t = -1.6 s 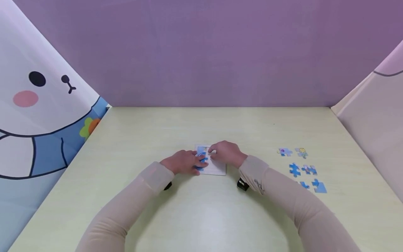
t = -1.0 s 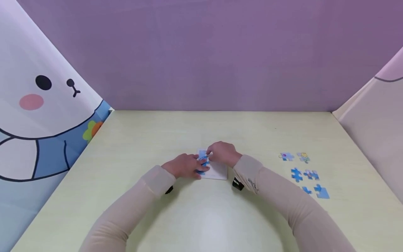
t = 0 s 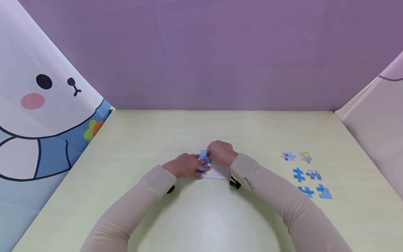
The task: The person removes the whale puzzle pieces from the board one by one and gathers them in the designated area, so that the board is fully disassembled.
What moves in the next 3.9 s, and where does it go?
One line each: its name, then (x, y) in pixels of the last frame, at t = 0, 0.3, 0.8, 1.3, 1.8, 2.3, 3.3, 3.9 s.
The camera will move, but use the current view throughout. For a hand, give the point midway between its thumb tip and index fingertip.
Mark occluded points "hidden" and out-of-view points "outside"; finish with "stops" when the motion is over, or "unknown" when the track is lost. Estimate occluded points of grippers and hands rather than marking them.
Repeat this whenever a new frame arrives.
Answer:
light blue corner puzzle piece: (203, 153) (204, 152) (204, 152) (204, 153) (204, 154) (203, 154) (214, 153) (224, 153)
right hand: (208, 157) (208, 158) (208, 158) (209, 158) (208, 160) (207, 160) (217, 157) (227, 155)

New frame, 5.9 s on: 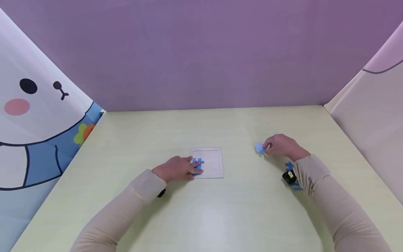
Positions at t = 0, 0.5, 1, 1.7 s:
right hand: (264, 152) (264, 153) (266, 152) (254, 146)

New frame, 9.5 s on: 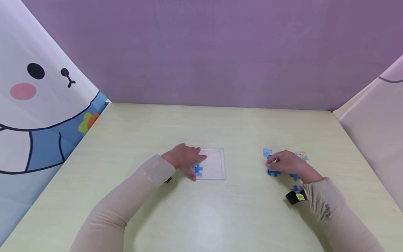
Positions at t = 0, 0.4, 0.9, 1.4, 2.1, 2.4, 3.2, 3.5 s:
right hand: (266, 166) (252, 166) (232, 167) (217, 170) (202, 172) (198, 172) (199, 168) (201, 169)

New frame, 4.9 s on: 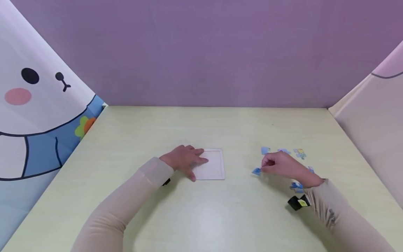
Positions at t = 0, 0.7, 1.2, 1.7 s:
blue corner puzzle piece: (258, 172) (275, 178) (275, 186) (276, 188)
right hand: (261, 170) (275, 174) (273, 179) (273, 182)

